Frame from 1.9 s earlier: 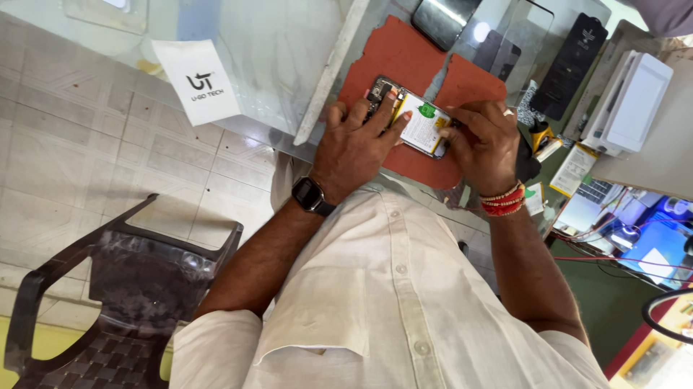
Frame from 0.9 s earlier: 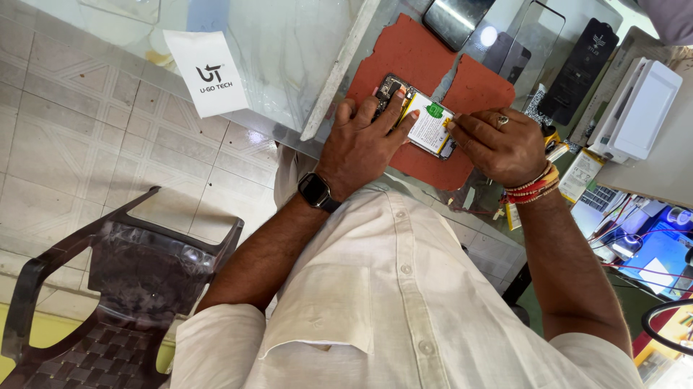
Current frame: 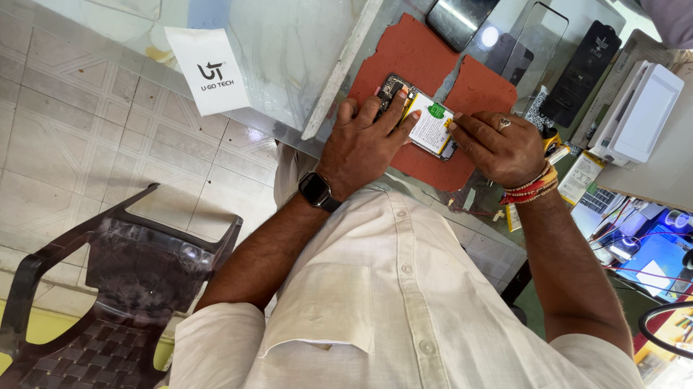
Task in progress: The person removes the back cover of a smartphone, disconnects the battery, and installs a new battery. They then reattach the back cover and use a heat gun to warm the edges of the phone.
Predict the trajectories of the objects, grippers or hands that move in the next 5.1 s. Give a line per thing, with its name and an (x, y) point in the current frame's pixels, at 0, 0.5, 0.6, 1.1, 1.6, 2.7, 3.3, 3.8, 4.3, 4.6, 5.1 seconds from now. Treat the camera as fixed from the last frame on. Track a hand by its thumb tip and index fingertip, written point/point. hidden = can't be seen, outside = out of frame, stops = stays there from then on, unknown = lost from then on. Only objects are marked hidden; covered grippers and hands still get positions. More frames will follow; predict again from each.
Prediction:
right hand: (458, 134)/(455, 127) (458, 126)/(454, 119) (452, 117)/(450, 110) (430, 115)/(417, 96) (429, 112)/(416, 93) (430, 106)/(413, 95) (429, 105)/(413, 93) (463, 122)/(467, 122) (461, 122)/(462, 118) stops

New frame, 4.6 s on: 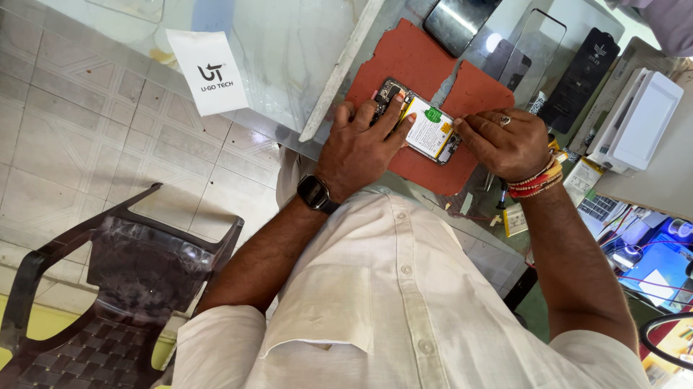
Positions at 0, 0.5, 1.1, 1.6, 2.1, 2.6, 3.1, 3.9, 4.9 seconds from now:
right hand: (459, 126)/(458, 121) (458, 125)/(459, 121) (428, 109)/(412, 95) (426, 109)/(412, 94) (429, 113)/(414, 94) (425, 115)/(418, 101) (426, 107)/(414, 98) (418, 99)/(422, 96) (457, 128)/(458, 124)

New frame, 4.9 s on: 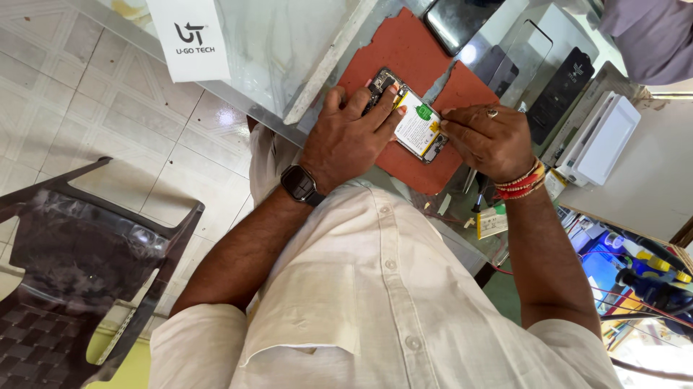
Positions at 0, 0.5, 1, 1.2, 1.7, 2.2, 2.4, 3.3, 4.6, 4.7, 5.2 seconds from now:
right hand: (443, 129)/(445, 124) (444, 126)/(443, 121) (446, 127)/(442, 121) (444, 119)/(440, 115) (420, 103)/(405, 88) (418, 103)/(403, 88) (415, 103)/(402, 88) (415, 111)/(404, 91) (418, 109)/(404, 90) (420, 107)/(403, 92) (425, 107)/(410, 91)

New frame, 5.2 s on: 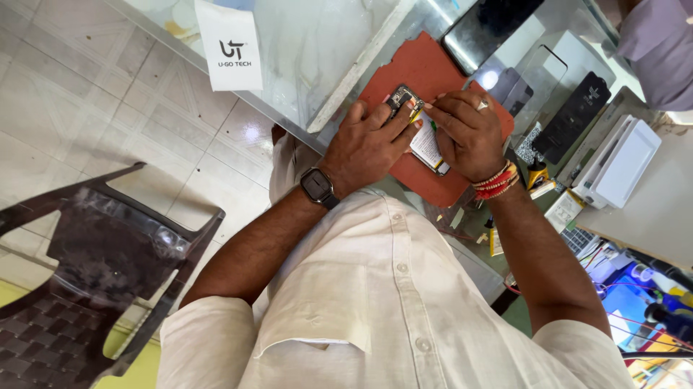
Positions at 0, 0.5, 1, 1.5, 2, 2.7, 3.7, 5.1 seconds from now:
left hand: (410, 146)/(416, 121) (408, 144)/(412, 123) (405, 156)/(415, 122) (407, 155)/(414, 117) (409, 164)/(414, 112) (380, 141)/(399, 91) (391, 164)/(408, 114) (408, 167)/(424, 114)
right hand: (440, 123)/(427, 108) (431, 125)/(420, 104) (435, 126)/(417, 106) (433, 126)/(422, 110) (485, 174)/(481, 151) (353, 284)/(355, 272) (367, 307)/(367, 297) (388, 313)/(387, 301)

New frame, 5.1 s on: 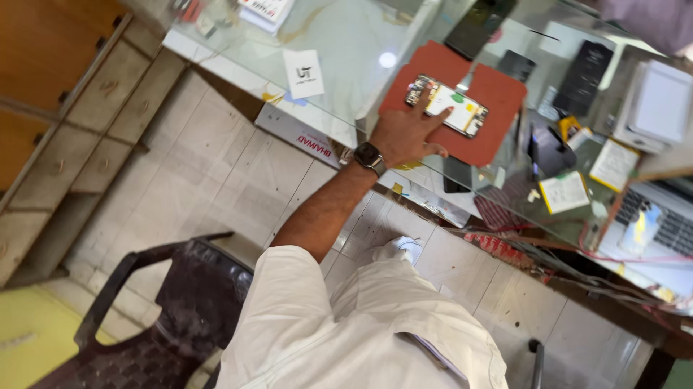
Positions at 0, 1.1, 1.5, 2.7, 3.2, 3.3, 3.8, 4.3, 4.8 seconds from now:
silver phone housing frame: hidden hidden hidden outside outside outside outside outside (589, 387)
left hand: (445, 158)/(448, 110) (501, 150)/(506, 107) (543, 346)/(565, 333) unknown
right hand: (463, 339)/(461, 329) (455, 350)/(456, 353) outside outside outside outside outside outside outside

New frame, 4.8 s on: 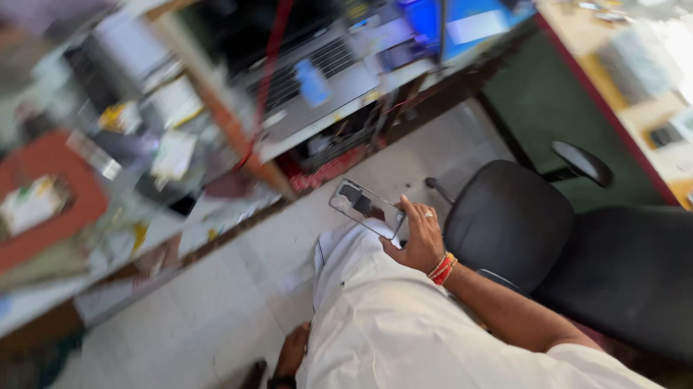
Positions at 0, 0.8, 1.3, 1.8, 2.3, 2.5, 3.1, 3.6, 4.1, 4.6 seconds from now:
silver phone housing frame: (368, 211) (66, 243) (30, 223) (35, 231) (41, 238) (41, 240) (56, 242) (65, 243) (63, 240) (70, 230)
left hand: (313, 309)/(317, 319) (27, 296)/(72, 243) outside/(23, 218) (29, 244)/(31, 221) (42, 257)/(22, 241) (26, 261)/(8, 251) (39, 267)/(31, 261) (55, 263)/(45, 259) (49, 261)/(41, 257) (42, 251)/(36, 249)
right hand: (386, 235)/(406, 195) (118, 240)/(22, 204) (76, 223)/outside (84, 228)/(4, 216) (83, 225)/(33, 229) (90, 220)/(41, 229) (75, 216)/(64, 198) (78, 247)/(60, 232) (65, 231)/(53, 227) (72, 211)/(62, 210)

